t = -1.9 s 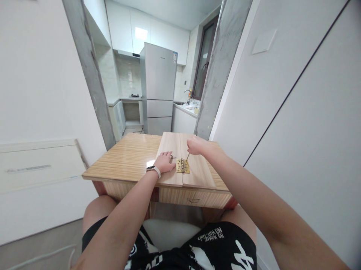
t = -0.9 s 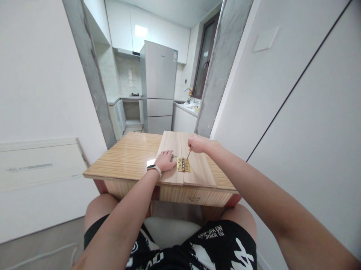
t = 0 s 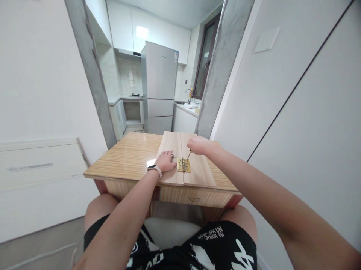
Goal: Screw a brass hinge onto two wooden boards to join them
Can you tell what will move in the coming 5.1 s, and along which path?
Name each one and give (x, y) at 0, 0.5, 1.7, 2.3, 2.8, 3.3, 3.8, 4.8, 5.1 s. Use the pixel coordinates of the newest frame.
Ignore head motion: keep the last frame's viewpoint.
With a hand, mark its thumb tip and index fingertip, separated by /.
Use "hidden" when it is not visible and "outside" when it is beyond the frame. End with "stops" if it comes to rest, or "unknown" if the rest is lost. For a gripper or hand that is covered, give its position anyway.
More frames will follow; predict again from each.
yellow-handled screwdriver: (190, 151) (190, 152) (211, 156) (207, 158) (199, 151) (190, 147) (186, 147) stops
small metal screw: (175, 157) (175, 157) (177, 157) (184, 159) (184, 158) (182, 159) stops
left hand: (175, 163)/(173, 151) (175, 163)/(174, 151) (176, 156)/(178, 158) (180, 160)/(184, 161) (180, 161)/(186, 157) stops
right hand: (193, 150)/(193, 149) (193, 151)/(191, 147) (214, 151)/(215, 146) (209, 155)/(211, 150) (202, 148)/(204, 142) (192, 145)/(194, 138) (188, 144)/(189, 138) (188, 144)/(187, 137) (188, 145)/(185, 137)

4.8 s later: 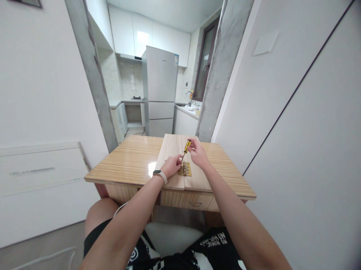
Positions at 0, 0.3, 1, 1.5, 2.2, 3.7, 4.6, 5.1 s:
left hand: (179, 166)/(184, 159) (179, 166)/(185, 159) (172, 159)/(172, 156) (176, 165)/(179, 161) (182, 171)/(180, 161) stops
right hand: (188, 148)/(187, 141) (188, 149)/(185, 141) (188, 147)/(185, 140) (182, 147)/(182, 143) (182, 148)/(181, 147) stops

